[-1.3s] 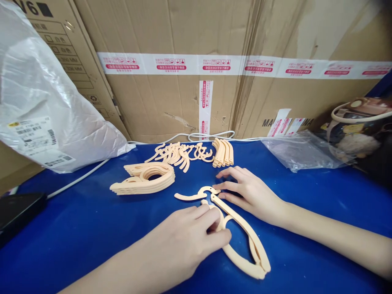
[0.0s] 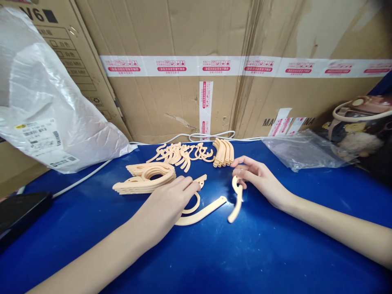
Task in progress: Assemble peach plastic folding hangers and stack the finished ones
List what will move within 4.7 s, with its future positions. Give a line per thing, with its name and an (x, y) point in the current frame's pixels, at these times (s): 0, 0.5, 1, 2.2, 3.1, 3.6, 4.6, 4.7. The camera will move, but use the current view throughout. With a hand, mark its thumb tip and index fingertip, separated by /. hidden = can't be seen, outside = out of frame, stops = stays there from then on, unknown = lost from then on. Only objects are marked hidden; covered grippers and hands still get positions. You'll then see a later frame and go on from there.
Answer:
peach folding hanger: (189, 204) (189, 204) (195, 207) (201, 201) (204, 202) (204, 201) (206, 204) (208, 205)
small peach hanger end piece: (237, 196) (236, 185) (227, 185) (233, 192) (231, 196) (230, 194) (233, 202) (235, 206)
left hand: (186, 194)/(202, 190) (185, 195)/(199, 191) (215, 221)/(209, 207) (211, 211)/(207, 212) (211, 213)/(218, 201) (212, 211)/(221, 199) (212, 215)/(217, 210) (213, 218)/(218, 212)
right hand: (233, 171)/(233, 168) (229, 179)/(224, 179) (226, 191)/(217, 187) (224, 199)/(228, 200) (227, 201)/(229, 201) (228, 199)/(230, 199) (229, 205)/(232, 203) (228, 206)/(232, 203)

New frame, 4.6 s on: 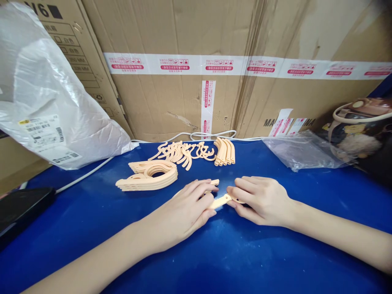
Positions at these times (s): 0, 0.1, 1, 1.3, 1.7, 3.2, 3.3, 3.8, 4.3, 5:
peach folding hanger: (208, 201) (210, 202) (210, 212) (209, 212) (215, 209) (217, 199) (217, 199) (219, 200) (150, 161) (150, 168)
small peach hanger end piece: (235, 199) (237, 203) (226, 208) (229, 213) (223, 198) (206, 206) (207, 207) (211, 208) hidden hidden
left hand: (215, 212)/(220, 207) (215, 214)/(220, 209) (207, 196)/(213, 188) (210, 199)/(213, 191) (197, 197)/(216, 189) (221, 229)/(215, 173) (221, 228)/(217, 173) (228, 227)/(224, 175) (157, 165)/(159, 145) (151, 174)/(156, 146)
right hand: (231, 201)/(233, 200) (231, 203)/(234, 201) (252, 211)/(237, 226) (242, 223)/(225, 221) (239, 188)/(224, 191) (232, 189)/(240, 198) (232, 190)/(239, 199) (236, 184)/(237, 203) (232, 214)/(217, 193) (231, 213)/(216, 192)

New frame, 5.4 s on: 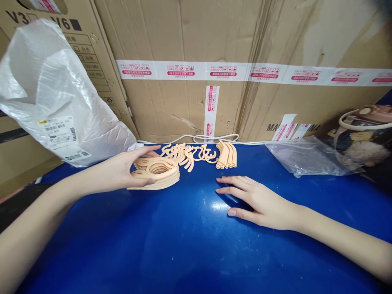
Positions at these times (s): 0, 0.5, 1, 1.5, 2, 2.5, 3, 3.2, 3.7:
left hand: (159, 174)/(162, 148) (156, 179)/(161, 149) (138, 154)/(144, 142) (141, 165)/(140, 164) (136, 168)/(139, 162) (141, 167)/(139, 167) stops

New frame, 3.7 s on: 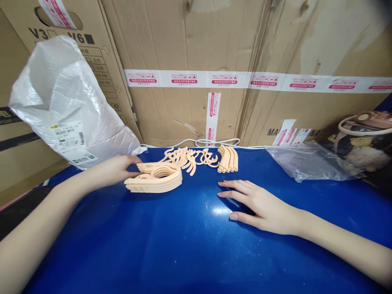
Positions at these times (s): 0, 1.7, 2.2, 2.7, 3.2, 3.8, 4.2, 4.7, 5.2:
left hand: (144, 172)/(143, 171) (133, 187)/(133, 187) (135, 188)/(133, 188) unknown

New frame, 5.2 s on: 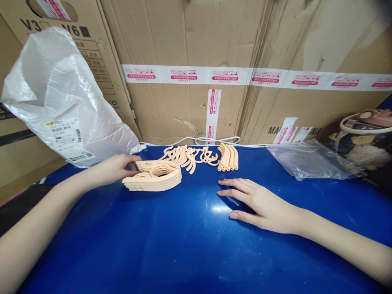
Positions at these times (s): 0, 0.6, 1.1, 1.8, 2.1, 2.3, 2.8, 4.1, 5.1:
pair of peach hanger arms: hidden hidden (234, 156) (237, 155) (237, 171) (224, 203) (224, 215) (228, 224) (228, 224)
peach hanger hook: hidden hidden hidden hidden hidden hidden hidden (205, 154) (193, 200)
left hand: (144, 169)/(144, 173) (173, 162)/(176, 145) (210, 217)/(212, 189) (210, 218)/(212, 191) (224, 208)/(221, 172) (220, 205)/(219, 195) (213, 219)/(208, 215) (175, 139)/(167, 143) unknown
right hand: (231, 217)/(219, 196) (232, 215)/(219, 195) (239, 157)/(241, 154) (235, 150)/(239, 146) (239, 175)/(231, 166) (234, 209)/(222, 199) (228, 222)/(231, 216) (210, 154)/(210, 156) (201, 209)/(205, 207)

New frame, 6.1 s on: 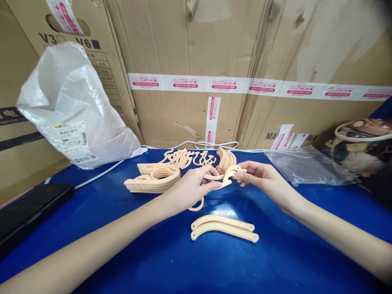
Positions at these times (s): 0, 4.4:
small peach hanger end piece: (225, 177) (224, 190)
left hand: (223, 184)/(220, 182) (206, 199)/(201, 205)
right hand: (235, 173)/(231, 172) (238, 232)/(223, 221)

